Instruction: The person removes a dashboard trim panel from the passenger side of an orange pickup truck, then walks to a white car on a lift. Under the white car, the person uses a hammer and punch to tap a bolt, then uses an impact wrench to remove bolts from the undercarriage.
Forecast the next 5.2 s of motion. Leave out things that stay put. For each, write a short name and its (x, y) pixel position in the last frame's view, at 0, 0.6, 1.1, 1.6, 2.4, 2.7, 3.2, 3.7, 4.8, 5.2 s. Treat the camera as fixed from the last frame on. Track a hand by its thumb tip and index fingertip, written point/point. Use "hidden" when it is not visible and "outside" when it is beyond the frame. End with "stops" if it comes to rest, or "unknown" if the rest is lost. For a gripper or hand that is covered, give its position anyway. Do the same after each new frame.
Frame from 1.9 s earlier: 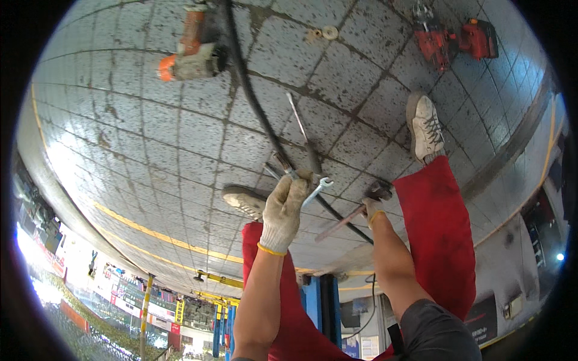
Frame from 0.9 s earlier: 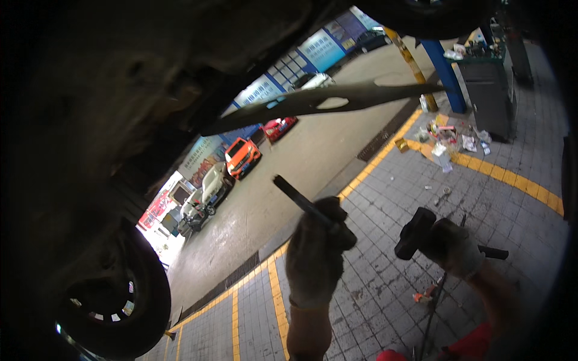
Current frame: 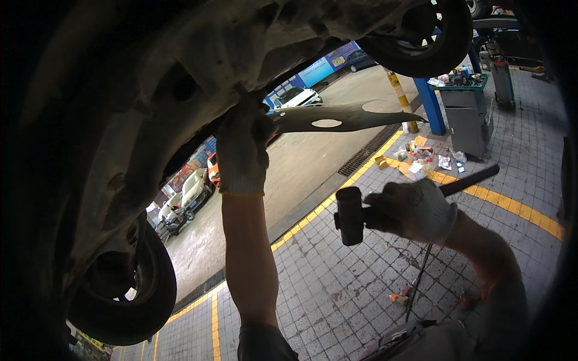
short sledge hammer: (393, 208) (345, 96) (352, 125) (329, 97) (352, 122) (344, 113) (379, 129) (411, 202) (408, 228) (361, 188)
left hand: (249, 102)/(256, 93) (242, 94)/(250, 89) (242, 98)/(248, 86) (245, 95)/(250, 81) (241, 95)/(243, 81) (228, 98)/(242, 85) (245, 95)/(249, 86) (229, 95)/(267, 90) (252, 92)/(257, 92) (241, 96)/(259, 95)
right hand: (371, 226)/(370, 202) (305, 126)/(306, 105) (316, 153)/(312, 136) (302, 131)/(298, 115) (314, 146)/(313, 136) (308, 136)/(302, 124) (346, 160)/(348, 147) (385, 225)/(376, 207) (391, 222)/(391, 222) (356, 171)/(337, 173)

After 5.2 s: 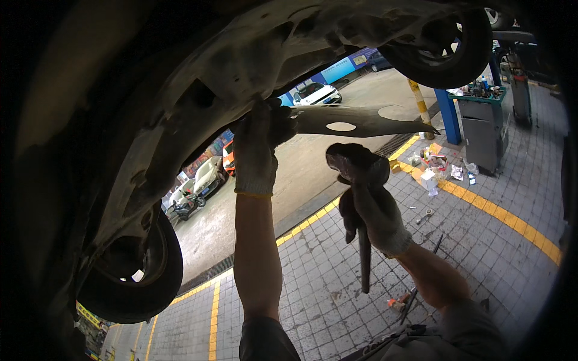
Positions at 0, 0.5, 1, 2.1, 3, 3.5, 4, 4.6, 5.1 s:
short sledge hammer: (360, 199) (340, 181) (357, 190) (376, 200) (370, 188) (365, 181) (338, 134) (341, 140) (322, 148)
left hand: (256, 104)/(273, 101) (261, 104)/(265, 100) (255, 99)/(275, 96) (267, 95)/(267, 94) (251, 101)/(266, 91) (264, 99)/(271, 92) (255, 107)/(259, 94) (249, 102)/(257, 89) (257, 106)/(260, 92)
right hand: (357, 183)/(341, 182) (350, 158)/(334, 176) (365, 170)/(346, 187) (391, 179)/(365, 180) unknown

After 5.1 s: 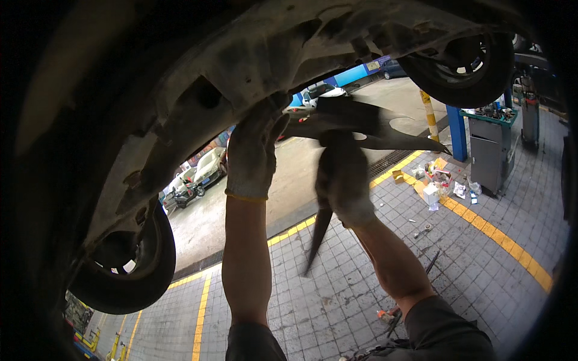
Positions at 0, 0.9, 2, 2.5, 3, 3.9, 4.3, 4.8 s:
short sledge hammer: (334, 162) (356, 173) (337, 170) (325, 168) (321, 150) (335, 140) (339, 126) (365, 155)
left hand: (269, 108)/(273, 93) (265, 103)/(288, 105) (237, 126)/(243, 116) (245, 116)/(263, 105) (244, 115)/(261, 104) (243, 122)/(258, 112) (249, 119)/(264, 110) (281, 99)/(286, 100)
right hand: (356, 127)/(327, 143) (340, 164)/(339, 159) (300, 161)/(308, 155) (312, 184)/(312, 162) (306, 166)/(305, 146) (306, 149)/(308, 141) (316, 134)/(321, 123) (341, 160)/(347, 155)

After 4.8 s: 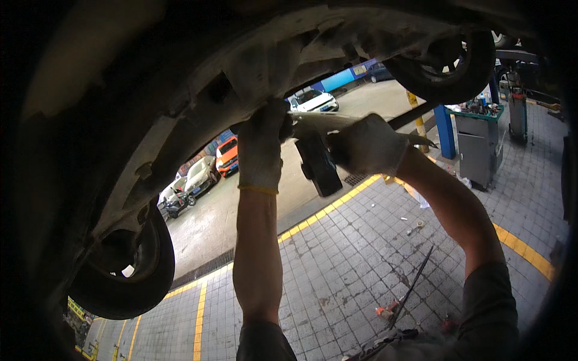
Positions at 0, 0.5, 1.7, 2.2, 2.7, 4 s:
short sledge hammer: (357, 147) (423, 220) (400, 273) (402, 275) (349, 247) (318, 356)
left hand: (279, 99)/(283, 101) (263, 105)/(284, 101) (275, 102)/(278, 97) (271, 101)/(275, 94) (336, 258)/(349, 249) (324, 353)/(325, 358)
right hand: (335, 153)/(340, 148) (406, 231)/(412, 221) (388, 282)/(388, 274) (385, 284)/(386, 274) (330, 250)/(329, 233) (292, 123)/(282, 116)

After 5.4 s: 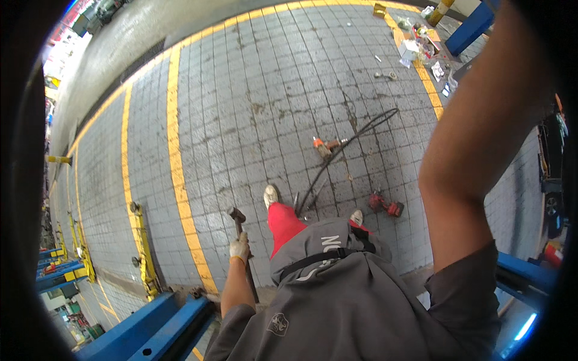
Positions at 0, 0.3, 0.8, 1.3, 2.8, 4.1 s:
short sledge hammer: (241, 236) (239, 222) (243, 206) (251, 209) (251, 209) hidden
orange and gray pneumatic impact wrench: (324, 148) (324, 148) (324, 148) (324, 150) (330, 203) (292, 148)
left hand: (245, 232)/(246, 243) (243, 230)/(239, 235) (242, 217)/(237, 218) (246, 216)/(239, 214) (325, 272)/(328, 274) (309, 178)/(300, 171)

